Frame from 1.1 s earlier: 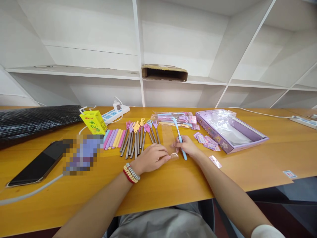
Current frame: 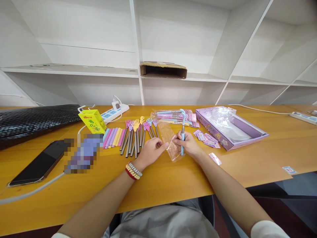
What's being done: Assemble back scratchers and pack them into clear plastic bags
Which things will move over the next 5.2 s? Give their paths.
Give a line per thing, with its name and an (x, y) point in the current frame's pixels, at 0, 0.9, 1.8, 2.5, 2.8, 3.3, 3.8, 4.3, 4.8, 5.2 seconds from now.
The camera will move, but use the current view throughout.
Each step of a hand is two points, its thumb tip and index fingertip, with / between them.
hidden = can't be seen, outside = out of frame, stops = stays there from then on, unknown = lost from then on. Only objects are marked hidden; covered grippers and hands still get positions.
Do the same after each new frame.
blue back scratcher with blue handle: (183, 132) (175, 135) (168, 138) (168, 137) (166, 137) (164, 138) (158, 136) (154, 135) (153, 135) (151, 134)
clear plastic bag: (169, 140) (158, 134) (143, 129) (143, 130) (143, 130) (144, 130) (144, 130) (139, 128) (142, 128) (145, 129)
left hand: (167, 146)/(164, 149) (167, 143)/(165, 139) (154, 132)/(155, 133) (158, 134)/(156, 133) (157, 134)/(156, 135) (157, 135)/(156, 131) (152, 131)/(154, 132) (158, 135)/(159, 135) stops
right hand: (175, 141)/(181, 140) (171, 146)/(176, 142) (171, 144)/(175, 146) (171, 143)/(175, 145) (172, 144)/(174, 142) (171, 144)/(170, 142) (168, 147)/(169, 139) (168, 148)/(169, 141) (169, 153)/(167, 140) (169, 150)/(168, 140)

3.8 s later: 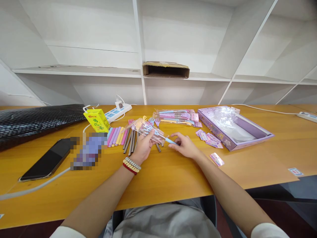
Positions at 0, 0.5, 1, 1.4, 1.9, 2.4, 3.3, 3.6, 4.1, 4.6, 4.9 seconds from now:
blue back scratcher with blue handle: (160, 136) (156, 134) (155, 134) (153, 133) (158, 129) (161, 131) (154, 129) (160, 129) (168, 138) (168, 135) (168, 133)
clear plastic bag: (147, 129) (142, 127) (145, 128) (147, 128) (156, 130) (159, 132) (151, 128) (158, 129) (166, 136) (166, 135) (166, 131)
left hand: (155, 130)/(157, 131) (160, 134)/(161, 134) (159, 134)/(160, 134) (161, 135)/(161, 135) (171, 146)/(172, 147) (172, 147)/(171, 149) (164, 142)/(164, 141) (168, 148)/(169, 150) (172, 149)/(172, 150) (172, 148)/(172, 149) (172, 151)/(170, 147)
right hand: (170, 146)/(171, 138) (170, 147)/(171, 140) (171, 152)/(169, 139) (171, 150)/(170, 139) (168, 151)/(167, 142) (168, 152)/(166, 146) (168, 155)/(164, 154) (168, 153)/(168, 153) (169, 150)/(171, 152) (168, 146)/(169, 146) (168, 147)/(170, 139)

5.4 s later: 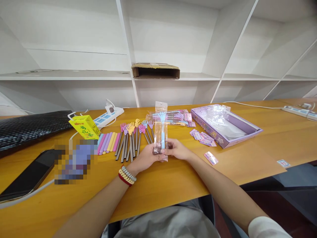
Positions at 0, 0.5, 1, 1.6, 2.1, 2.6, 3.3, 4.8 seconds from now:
blue back scratcher with blue handle: (163, 133) (166, 135) (166, 138) (165, 136) (159, 130) (159, 140) (159, 142) (156, 132)
clear plastic bag: (161, 131) (165, 133) (167, 134) (165, 133) (160, 127) (162, 137) (162, 139) (161, 130)
pink label card: (196, 134) (196, 134) (196, 134) (196, 134) (195, 133) (189, 125) (189, 123) (185, 127)
left hand: (167, 157)/(167, 150) (163, 148)/(166, 154) (163, 150)/(165, 153) (163, 152)/(165, 154) (157, 144)/(157, 146) (153, 149)/(154, 152) (152, 151)/(152, 154) (141, 133)/(141, 130)
right hand: (162, 153)/(160, 148) (163, 150)/(162, 155) (161, 158)/(162, 161) (162, 155)/(165, 157) (194, 135)/(200, 134) (189, 127)/(187, 130) (188, 126)/(187, 130) (184, 129)/(188, 126)

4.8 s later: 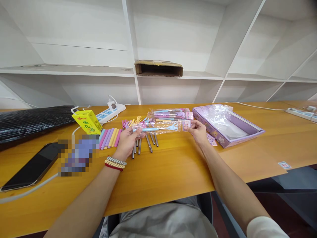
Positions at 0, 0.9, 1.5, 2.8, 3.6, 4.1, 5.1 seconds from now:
blue back scratcher with blue handle: (158, 129) (156, 130) (156, 131) (159, 134) (161, 132) (169, 109) (169, 109)
clear plastic bag: (162, 128) (161, 128) (161, 129) (162, 133) (164, 131) (171, 110) (171, 110)
pink label card: (186, 125) (183, 126) (183, 128) (186, 131) (186, 130) (189, 109) (185, 109)
left hand: (142, 129)/(143, 126) (143, 129)/(143, 128) (143, 129)/(143, 128) (148, 132)/(147, 132) (147, 131)/(145, 130) (156, 106)/(153, 107) (159, 113)/(160, 114)
right hand: (186, 127)/(189, 124) (184, 128)/(187, 127) (186, 126)/(186, 126) (183, 128)/(185, 127) (186, 129)/(186, 127) (189, 107)/(190, 105) (186, 109)/(185, 110)

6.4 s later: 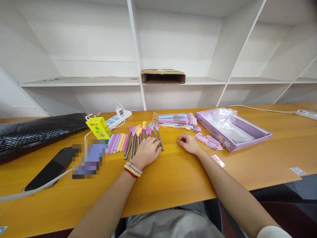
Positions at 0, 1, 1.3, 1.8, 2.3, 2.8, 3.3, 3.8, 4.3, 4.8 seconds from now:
blue back scratcher with bare metal shaft: (154, 134) (152, 135) (153, 135) (156, 132) (174, 139) (177, 141) (200, 131) (207, 132) (208, 132) (192, 137)
left hand: (160, 147)/(161, 143) (153, 144)/(151, 143) (155, 143)/(151, 144) (156, 140)/(154, 145) (166, 150)/(163, 151) (169, 153)/(168, 155) (163, 151)/(165, 149) (163, 150)/(163, 148) (162, 150)/(162, 148) (154, 141)/(153, 140)
right hand: (180, 141)/(179, 141) (180, 142)/(179, 141) (180, 142)/(179, 141) (180, 141)/(179, 142) (178, 138)/(178, 142) (181, 135)/(181, 137) (194, 126)/(197, 130) (201, 138)/(207, 133) (203, 137)/(207, 134) (187, 130)/(186, 136)

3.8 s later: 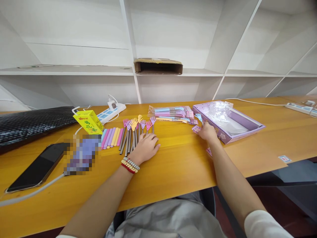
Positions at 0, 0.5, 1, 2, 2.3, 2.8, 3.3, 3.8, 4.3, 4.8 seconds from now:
blue back scratcher with bare metal shaft: (203, 126) (204, 125) (188, 131) (180, 139) (180, 138) (180, 138) (172, 139) (165, 132) (157, 133) (170, 120)
left hand: (159, 144)/(159, 142) (159, 144)/(158, 142) (149, 135)/(149, 134) (154, 139)/(153, 138) (152, 139)/(152, 138) (154, 140)/(153, 139) (159, 141)/(159, 140) (156, 138)/(157, 136) (158, 136)/(156, 131) (111, 125)/(112, 134)
right hand: (197, 132)/(203, 127) (199, 130)/(203, 127) (184, 123)/(183, 130) (179, 127)/(181, 133) (209, 116)/(208, 118) (199, 120)/(200, 122) (167, 128)/(171, 135) (176, 123)/(176, 129) (171, 126)/(171, 134) (245, 106)/(230, 111)

